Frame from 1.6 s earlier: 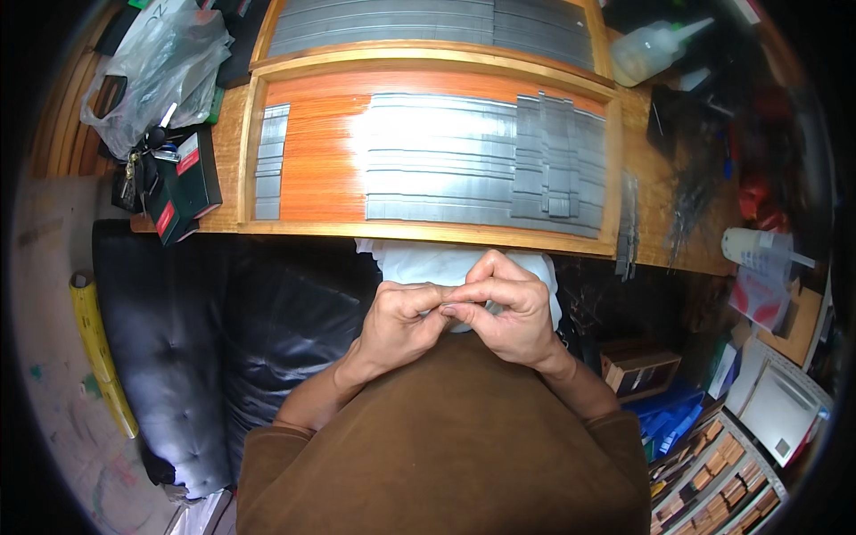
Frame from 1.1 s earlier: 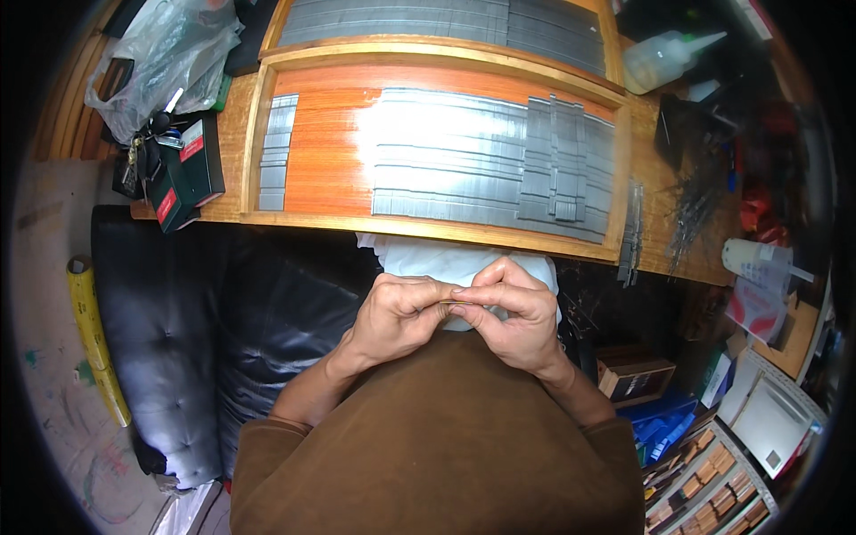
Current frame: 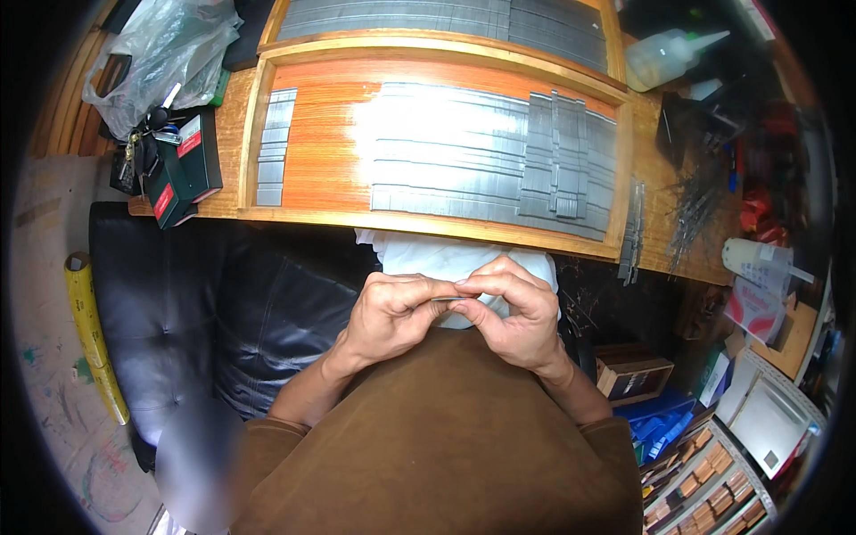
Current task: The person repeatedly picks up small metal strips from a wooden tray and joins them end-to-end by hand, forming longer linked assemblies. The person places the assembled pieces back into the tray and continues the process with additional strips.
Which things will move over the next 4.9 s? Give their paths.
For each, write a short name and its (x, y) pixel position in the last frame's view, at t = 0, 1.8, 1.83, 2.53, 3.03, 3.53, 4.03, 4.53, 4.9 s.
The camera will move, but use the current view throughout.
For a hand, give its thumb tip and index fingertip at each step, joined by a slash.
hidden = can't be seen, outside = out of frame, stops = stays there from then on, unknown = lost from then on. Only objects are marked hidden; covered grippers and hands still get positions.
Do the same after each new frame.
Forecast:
bundle of thin metal strips: (448, 300) (448, 299) (453, 297) (442, 280) (471, 281) (475, 301) (495, 299) (482, 305) (469, 297)
left hand: (448, 304)/(461, 287) (452, 300)/(461, 286) (454, 300)/(463, 287) (460, 287)/(464, 283) (478, 299)/(479, 292) (492, 270)/(495, 273) (484, 280)/(522, 274) (491, 326)/(495, 312) (484, 273)/(488, 272)
right hand: (454, 305)/(458, 286) (458, 298)/(469, 291) (461, 298)/(472, 290) (692, 234)/(690, 230) (488, 281)/(489, 272) (486, 251)/(474, 251) (500, 298)/(510, 280) (483, 311)/(490, 296) (477, 253)/(468, 250)

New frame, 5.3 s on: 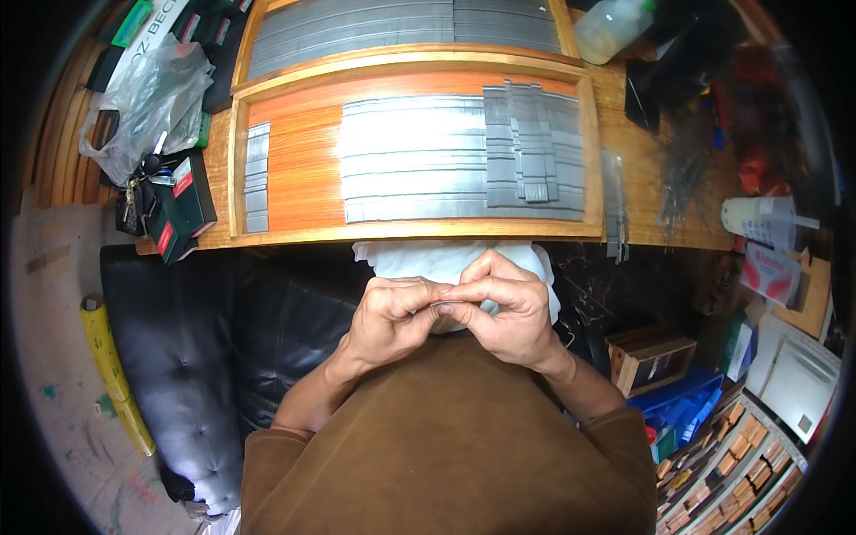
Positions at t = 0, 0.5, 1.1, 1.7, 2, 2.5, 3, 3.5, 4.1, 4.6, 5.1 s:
bundle of thin metal strips: (443, 304) (437, 305) (435, 301) (434, 302) (434, 299) (434, 300) (434, 298) (415, 290) (465, 304) (460, 274) (461, 310)
left hand: (447, 304)/(458, 288) (438, 303)/(455, 289) (436, 305)/(447, 290) (445, 304)/(451, 290) (437, 300)/(454, 286) (439, 304)/(451, 285) (441, 302)/(451, 282) (435, 287)/(444, 273) (472, 308)/(481, 287) (455, 268)/(490, 248) (476, 290)/(483, 292)
right hand: (444, 307)/(442, 295) (437, 310)/(439, 298) (434, 307)/(427, 287) (434, 305)/(432, 292) (435, 305)/(434, 290) (440, 303)/(444, 293) (442, 301)/(445, 291) (643, 227)/(639, 235) (482, 302)/(488, 293) (462, 276)/(462, 256) (463, 271)/(459, 273)

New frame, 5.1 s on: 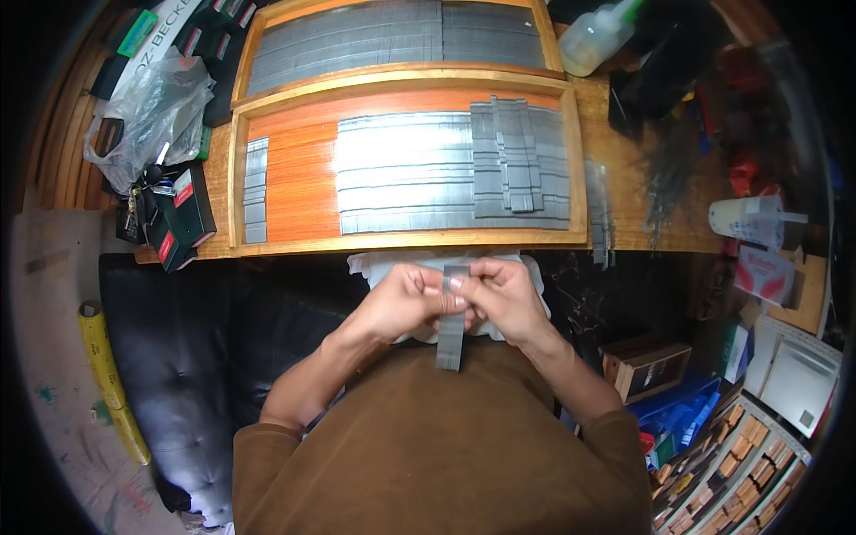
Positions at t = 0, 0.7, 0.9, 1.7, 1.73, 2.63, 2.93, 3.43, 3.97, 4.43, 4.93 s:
bundle of thin metal strips: (452, 318) (431, 304) stops
left hand: (466, 298)/(473, 300) (431, 305)/(442, 292) (429, 307)/(440, 294) (432, 306)/(447, 290) (432, 306)/(446, 290) (430, 307)/(438, 291) (429, 309)/(436, 292) (430, 310)/(437, 294) (432, 309)/(438, 293) (432, 307)/(435, 291) (426, 303)/(439, 290)
right hand: (454, 280)/(450, 282) (431, 310)/(427, 293) (431, 308)/(427, 294) (429, 310)/(429, 297) (429, 310)/(429, 297) (428, 309)/(426, 290) (430, 309)/(433, 297) (429, 309)/(437, 299) (430, 307)/(440, 297) (433, 304)/(439, 296) (639, 231)/(639, 227)

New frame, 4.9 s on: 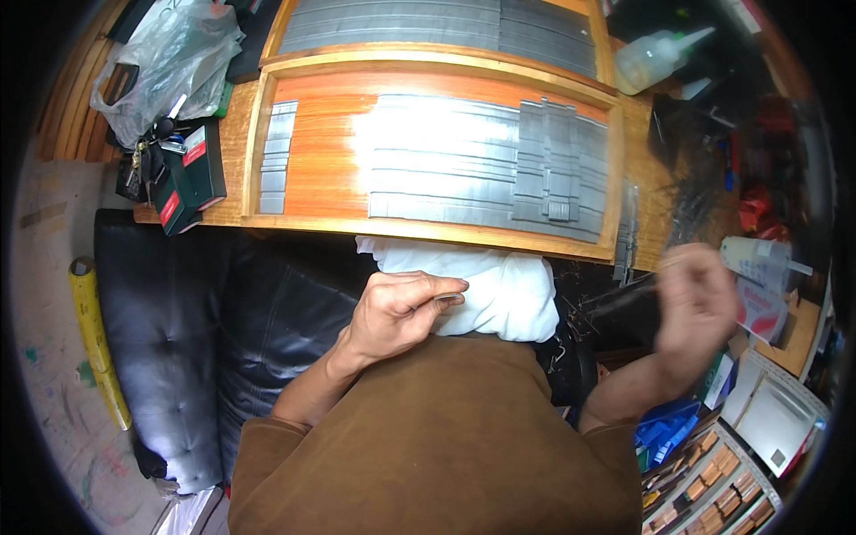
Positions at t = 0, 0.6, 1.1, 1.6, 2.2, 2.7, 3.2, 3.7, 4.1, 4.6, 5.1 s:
bundle of thin metal strips: (447, 296) (447, 298) (449, 300) (285, 238) (383, 300) (440, 301) stops
left hand: (443, 297)/(459, 286) (452, 303)/(465, 285) (450, 299)/(471, 283) (311, 220)/(317, 203) (390, 297)/(409, 273) (441, 301)/(459, 286) (444, 305)/(464, 289) stops
right hand: (666, 258)/(666, 255) (469, 301)/(472, 290) (458, 303)/(457, 287) (319, 241)/(286, 221) (385, 313)/(376, 293) (441, 307)/(438, 291) (442, 309)/(444, 295) (442, 311)/(445, 288) (451, 306)/(460, 296) (453, 304)/(464, 295) (455, 303)/(468, 295)

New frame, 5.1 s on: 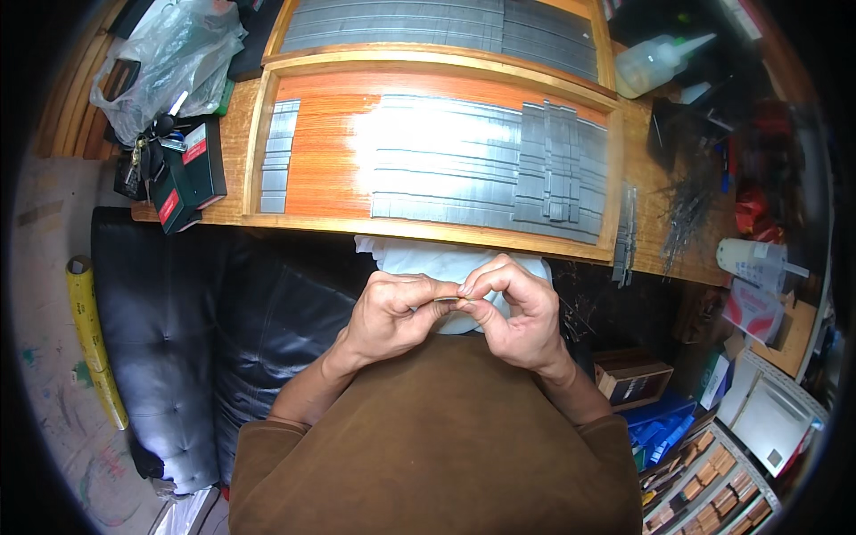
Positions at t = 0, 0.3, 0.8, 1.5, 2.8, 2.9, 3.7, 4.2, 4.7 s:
bundle of thin metal strips: (448, 298) (448, 299) (451, 297) (453, 293) (491, 273) (491, 274) (457, 278) (451, 301) (449, 299)
left hand: (451, 304)/(462, 288) (453, 304)/(463, 287) (456, 303)/(466, 288) (462, 303)/(468, 288) (493, 270)/(520, 256) (493, 270)/(520, 257) (469, 296)/(468, 295) (449, 305)/(463, 289) (457, 302)/(468, 288)
right hand: (458, 303)/(471, 296) (460, 302)/(471, 295) (730, 247)/(728, 246) (464, 297)/(471, 290) (491, 276)/(498, 256) (492, 275)/(499, 256) (459, 289)/(456, 274) (442, 313)/(443, 286) (447, 307)/(449, 290)

